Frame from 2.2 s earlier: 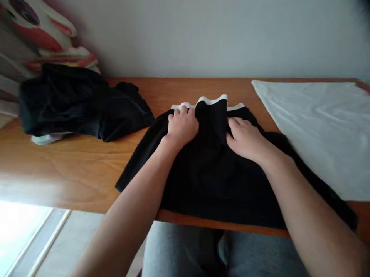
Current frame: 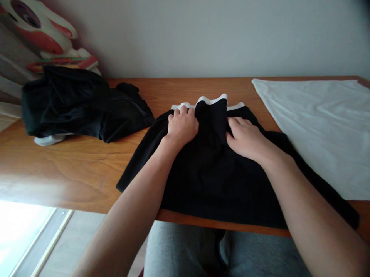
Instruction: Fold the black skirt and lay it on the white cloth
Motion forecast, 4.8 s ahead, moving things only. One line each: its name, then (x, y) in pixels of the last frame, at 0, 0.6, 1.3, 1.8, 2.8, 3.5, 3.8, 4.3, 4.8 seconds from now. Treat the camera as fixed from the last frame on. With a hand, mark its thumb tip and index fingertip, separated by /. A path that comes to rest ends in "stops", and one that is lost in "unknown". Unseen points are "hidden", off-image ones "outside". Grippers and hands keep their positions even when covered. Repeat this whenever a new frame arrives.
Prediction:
left hand: (195, 119)/(191, 114) (195, 119)/(192, 115) (195, 119)/(191, 115) (201, 111)/(196, 112) (192, 106)/(195, 98) (208, 127)/(211, 122) (197, 140)/(197, 138) (152, 180)/(167, 155) (152, 169)/(152, 155)
right hand: (226, 131)/(223, 123) (226, 131)/(223, 123) (226, 130)/(223, 124) (221, 126)/(222, 124) (244, 107)/(241, 103) (220, 129)/(219, 119) (220, 130)/(218, 120) (241, 177)/(240, 163) (258, 190)/(250, 165)

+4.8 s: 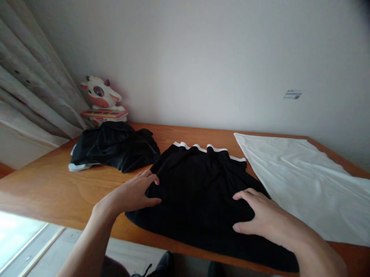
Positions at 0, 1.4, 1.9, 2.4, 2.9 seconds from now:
black skirt with white trim: (202, 204) (207, 202) (204, 199) (216, 207) (211, 204)
left hand: (158, 197)/(158, 186) (190, 168)/(181, 164) (157, 139)/(154, 144) (203, 186)/(196, 181) (175, 163)/(168, 163)
right hand: (238, 223)/(232, 200) (217, 188)/(215, 186) (218, 189)/(215, 187) (237, 173)/(236, 169) (236, 165)/(236, 164)

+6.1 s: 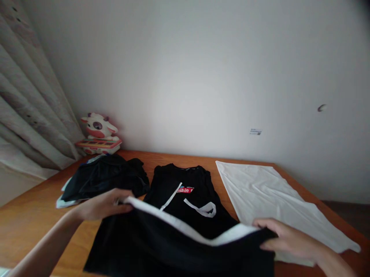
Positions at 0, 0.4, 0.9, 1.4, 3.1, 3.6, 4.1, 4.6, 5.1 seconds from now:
black skirt with white trim: (185, 227) (186, 200) (182, 202) (180, 225) (191, 223) (182, 224) (177, 219) (271, 214) (272, 216)
left hand: (134, 206)/(133, 207) (143, 192)/(140, 183) (132, 210)/(126, 217) (127, 211)/(125, 204) (145, 213)/(142, 209) (127, 237)/(129, 230) (130, 217)/(131, 209) (226, 163)/(219, 157) (241, 173)/(244, 165)
right hand: (258, 237)/(248, 223) (236, 205)/(237, 199) (239, 226)/(245, 235) unknown

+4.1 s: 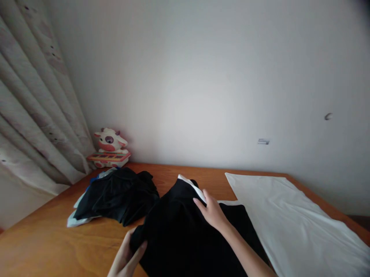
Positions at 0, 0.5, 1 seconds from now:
black skirt with white trim: (194, 239) (301, 232) (297, 234)
left hand: (149, 237)/(147, 227) (251, 177)/(242, 171) (258, 185)/(260, 177)
right hand: (195, 198)/(198, 200) outside (308, 190)/(313, 189)

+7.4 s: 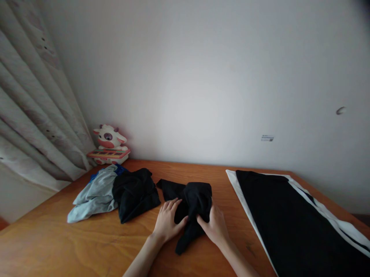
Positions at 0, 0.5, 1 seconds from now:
plain black garment: (192, 206) (191, 198) (191, 199)
left hand: (185, 215)/(182, 200) (184, 193)/(180, 198) (183, 193)/(179, 198)
right hand: (199, 213)/(208, 197) (198, 201)/(206, 188) (198, 201)/(205, 188)

